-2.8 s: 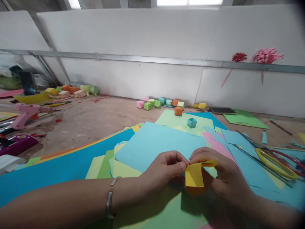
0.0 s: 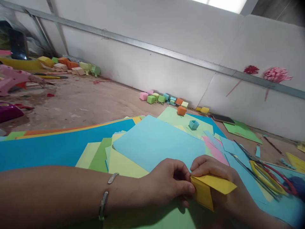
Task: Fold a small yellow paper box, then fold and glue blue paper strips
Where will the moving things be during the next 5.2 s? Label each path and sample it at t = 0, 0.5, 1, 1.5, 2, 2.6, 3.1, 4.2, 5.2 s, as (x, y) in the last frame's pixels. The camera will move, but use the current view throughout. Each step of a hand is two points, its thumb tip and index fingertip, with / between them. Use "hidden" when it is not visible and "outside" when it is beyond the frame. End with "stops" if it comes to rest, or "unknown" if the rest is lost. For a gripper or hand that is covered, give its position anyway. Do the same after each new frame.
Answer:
small open yellow paper box: (206, 190) (203, 189) (203, 189) (201, 180) (201, 186) (202, 181) (195, 184) (198, 193) (193, 170)
left hand: (197, 194)/(190, 183) (200, 177)/(192, 177) (210, 208)/(206, 192) (193, 179)/(201, 180) (189, 177)/(190, 174) (195, 191)/(191, 165) (193, 205)/(200, 188) (191, 207)/(202, 200) (197, 186)/(197, 174)
right hand: (196, 181)/(193, 180) (197, 180)/(188, 174) (199, 180)/(190, 174) (198, 171)/(189, 169) (200, 178)/(195, 176) (193, 177)/(191, 167) (193, 184)/(186, 169) (199, 183)/(189, 171) (205, 159)/(202, 153)

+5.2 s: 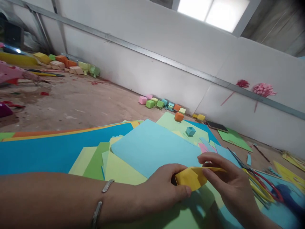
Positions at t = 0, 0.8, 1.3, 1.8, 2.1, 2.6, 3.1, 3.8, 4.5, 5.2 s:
small open yellow paper box: (192, 178) (190, 178) (191, 182) (196, 186) (197, 185) (200, 196) (197, 194) (186, 183) (188, 192) (188, 191)
left hand: (196, 194)/(195, 182) (185, 191)/(190, 166) (196, 197)/(195, 179) (209, 188)/(198, 182) (206, 185)/(198, 179) (192, 187)/(200, 195) (196, 204)/(199, 199) (188, 179)/(190, 184) (189, 180)/(190, 184) (183, 184)/(183, 186)
right hand: (203, 167)/(201, 160) (206, 174)/(199, 177) (205, 174)/(200, 180) (207, 182)/(198, 175) (208, 183)/(199, 170) (206, 191)/(199, 171) (203, 188)/(198, 166) (215, 177)/(207, 174) (203, 182)/(196, 188) (196, 189)/(194, 189)

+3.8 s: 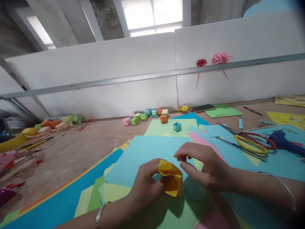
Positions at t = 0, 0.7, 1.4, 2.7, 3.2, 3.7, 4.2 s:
small open yellow paper box: (171, 177) (171, 185) (177, 183) (177, 185) (173, 177) (178, 191) (181, 191)
left hand: (171, 174)/(175, 177) (171, 174)/(173, 177) (173, 179)/(172, 181) (171, 178)/(177, 166) (168, 152)/(185, 172) (173, 162)/(189, 199) (185, 170)/(192, 190)
right hand: (183, 162)/(176, 162) (181, 170)/(180, 178) (185, 178)/(182, 178) (182, 177)/(184, 179) (182, 165)/(184, 175) (180, 179)/(187, 188) (183, 179)/(185, 184)

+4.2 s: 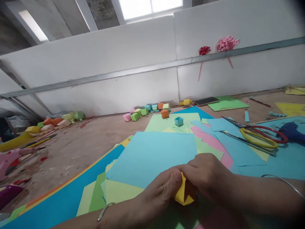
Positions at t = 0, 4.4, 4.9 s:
small open yellow paper box: (184, 190) (171, 125) (171, 125)
small light blue paper rectangle: (219, 124) hidden (238, 104)

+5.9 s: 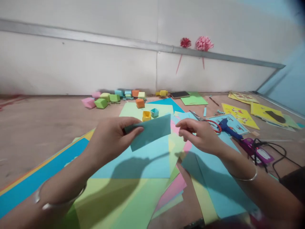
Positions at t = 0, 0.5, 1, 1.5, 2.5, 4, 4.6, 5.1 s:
small light blue paper rectangle: (152, 132) (135, 110) (147, 141) (150, 142) (157, 148) (158, 155) stops
left hand: (141, 126)/(141, 127) (129, 112)/(126, 114) (144, 139)/(138, 139) (151, 138)/(145, 140) (145, 145)/(147, 145) (143, 153)/(148, 158) (145, 155)/(148, 159) (146, 153)/(148, 158)
right hand: (181, 132)/(177, 131) (184, 157)/(186, 164) (161, 162)/(162, 162) (165, 142)/(161, 141) (170, 142)/(165, 143) (172, 150)/(177, 157) (171, 154)/(179, 161) (172, 154)/(179, 161)

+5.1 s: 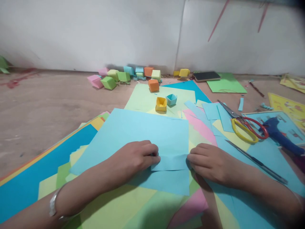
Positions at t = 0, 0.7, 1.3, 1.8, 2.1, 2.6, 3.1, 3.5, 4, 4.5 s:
small light blue paper rectangle: (171, 163) (172, 160) (172, 160) (172, 159) (173, 162) (175, 151) (177, 152) (181, 154) (192, 157) (187, 154)
left hand: (157, 159)/(159, 162) (154, 160)/(157, 164) (153, 159)/(161, 164) (151, 159)/(163, 163) (151, 165)/(164, 168) (171, 155)/(170, 159) (175, 155)/(171, 160) (191, 159)/(188, 162) (198, 157)/(191, 163) (188, 156)/(181, 157)
right hand: (192, 164)/(201, 174) (194, 153)/(187, 160) (188, 151)/(184, 154) (187, 151)/(181, 150) (189, 154)/(188, 155) (185, 160)/(185, 154) (191, 156)/(200, 169) (194, 162)/(211, 175) (195, 162)/(214, 175) (194, 161)/(204, 172)

